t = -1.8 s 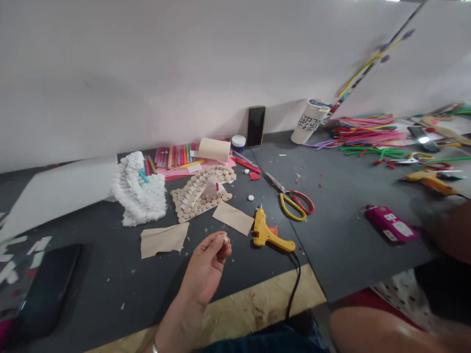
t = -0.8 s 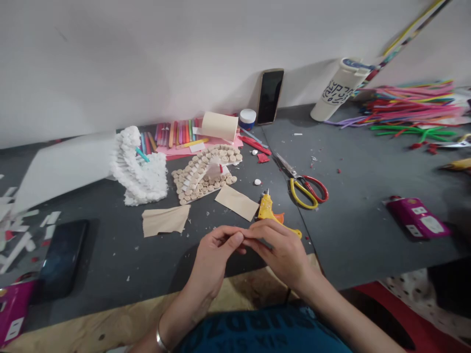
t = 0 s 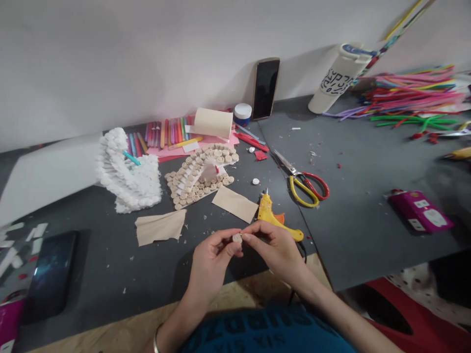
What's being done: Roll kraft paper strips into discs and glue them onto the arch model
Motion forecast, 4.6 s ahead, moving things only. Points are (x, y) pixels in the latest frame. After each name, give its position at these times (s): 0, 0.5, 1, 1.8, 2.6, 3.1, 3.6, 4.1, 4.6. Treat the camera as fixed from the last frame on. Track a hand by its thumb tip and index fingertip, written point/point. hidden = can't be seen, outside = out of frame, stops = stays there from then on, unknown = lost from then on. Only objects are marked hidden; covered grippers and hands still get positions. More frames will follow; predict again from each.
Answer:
small rolled kraft paper disc: (237, 238) (233, 233) (233, 230) (233, 230) (233, 229) (233, 233) (244, 239) (246, 243) (247, 245)
yellow hot glue gun: (270, 216) (270, 219) (290, 257) (280, 263) (296, 237) (280, 223) (280, 216) stops
left hand: (242, 239)/(242, 234) (237, 234)/(236, 229) (237, 231)/(235, 225) (237, 232)/(235, 225) (236, 229)/(235, 225) (235, 232)/(238, 229) (247, 240)/(248, 237) (252, 243)/(252, 239) (252, 247)/(252, 241)
right hand: (245, 234)/(242, 238) (281, 232)/(276, 208) (283, 266)/(285, 267) (273, 267)/(286, 278) (283, 244)/(299, 250) (289, 232)/(284, 214) (272, 240)/(257, 237) (270, 242)/(256, 244) (274, 248)/(256, 247)

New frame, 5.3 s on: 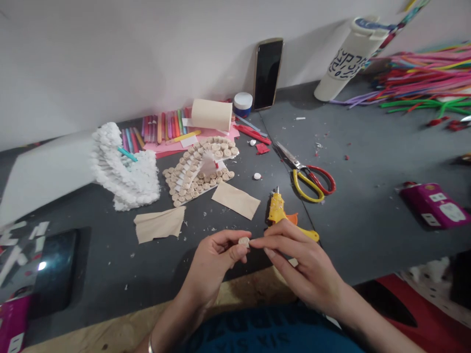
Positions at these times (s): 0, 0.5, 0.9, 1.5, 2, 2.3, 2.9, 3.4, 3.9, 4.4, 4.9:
small rolled kraft paper disc: (244, 241) (241, 240) (242, 240) (240, 234) (237, 230) (232, 228) (225, 228) (223, 221) stops
yellow hot glue gun: (281, 215) (281, 215) (281, 215) (281, 215) (281, 215) (281, 215) (284, 216) (275, 251) (270, 257) stops
left hand: (252, 245)/(250, 236) (248, 243)/(247, 234) (246, 244)/(247, 235) (240, 238)/(239, 229) (236, 230)/(238, 230) (233, 227)/(233, 224) (225, 224)/(228, 226) (224, 219)/(223, 219) (226, 220)/(223, 220) (223, 219)/(221, 218) (220, 217)/(219, 217)
right hand: (274, 248)/(252, 246) (269, 248)/(249, 245) (270, 248)/(251, 243) (272, 239)/(254, 231) (284, 229)/(292, 242) (284, 231)/(285, 239) (292, 230)/(286, 214) (267, 269)/(272, 274) (258, 270)/(282, 281) (261, 271)/(280, 282) (257, 270)/(277, 281)

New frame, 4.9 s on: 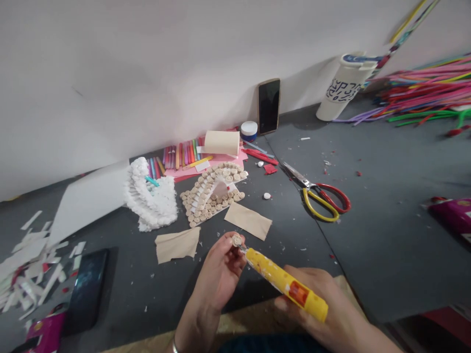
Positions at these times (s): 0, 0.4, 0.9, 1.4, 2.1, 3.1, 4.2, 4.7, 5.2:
small rolled kraft paper disc: (236, 240) (218, 231) (208, 211) hidden hidden hidden hidden hidden hidden
yellow hot glue gun: (283, 281) (301, 253) (293, 240) (296, 239) stops
left hand: (235, 238)/(234, 237) (218, 229)/(217, 230) (214, 210)/(211, 205) (216, 198)/(218, 195) (218, 193)/(226, 189) (217, 193)/(220, 191) (214, 199)/(219, 192) (214, 199)/(217, 192) (245, 259)/(247, 270)
right hand: (273, 293)/(295, 307) (289, 264)/(300, 253) (301, 248)/(299, 222) (305, 242)/(305, 218) (302, 245)/(301, 219) (303, 245)/(299, 223) (301, 245)/(297, 224) (300, 246)/(296, 226) (293, 255)/(297, 262)

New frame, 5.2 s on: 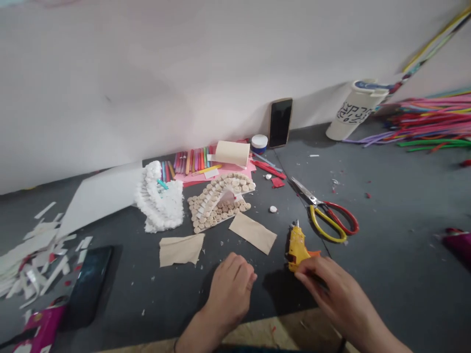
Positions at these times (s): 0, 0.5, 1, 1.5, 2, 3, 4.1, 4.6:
rectangular kraft paper strip: (252, 232) (251, 231) (243, 280) (247, 287) (247, 290) (252, 288) (255, 289) (257, 290)
left hand: (249, 271)/(250, 282) (234, 291)/(236, 296) (236, 290)/(240, 277) (229, 292)/(236, 296) (227, 300)/(232, 303) (229, 294)/(230, 297) (229, 289)/(223, 298) (230, 304)/(243, 298)
right hand: (299, 272)/(302, 280) (266, 228)/(265, 223) (249, 281)/(248, 285) (271, 297)/(260, 297) (273, 298)/(264, 301) (277, 295)/(278, 299) (279, 291)/(288, 303) (281, 289)/(285, 294)

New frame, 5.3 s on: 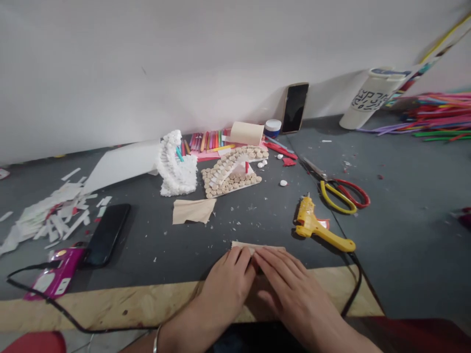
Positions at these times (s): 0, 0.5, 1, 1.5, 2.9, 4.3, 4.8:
left hand: (247, 266)/(256, 260) (240, 257)/(247, 253) (237, 248)/(239, 253) (246, 253)/(245, 256) (233, 243)/(239, 248) (239, 240)/(235, 248) (237, 245)/(246, 244)
right hand: (266, 280)/(256, 256) (292, 276)/(280, 257) (272, 257)/(267, 252) (271, 255)/(269, 256) (287, 248)/(282, 250) (275, 244)/(276, 253) (280, 253)/(267, 249)

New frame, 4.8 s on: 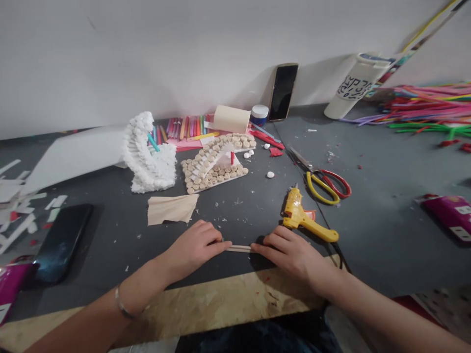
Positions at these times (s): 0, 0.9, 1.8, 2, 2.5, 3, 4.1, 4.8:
rectangular kraft paper strip: (240, 249) (244, 248) (243, 250) (242, 250) (241, 250) (228, 215) (230, 220) (224, 220)
left hand: (222, 246)/(232, 244) (220, 249)/(237, 248) (216, 252)/(226, 253) (221, 250)/(219, 254) (223, 245)/(222, 251) (212, 215)/(211, 221) (214, 220)/(216, 226) (213, 219)/(216, 224)
right hand: (267, 252)/(253, 248) (272, 252)/(254, 248) (274, 261)/(265, 259) (263, 251)/(270, 261) (262, 246)/(264, 251) (253, 213)/(246, 219) (245, 214)/(250, 228) (236, 222)/(229, 223)

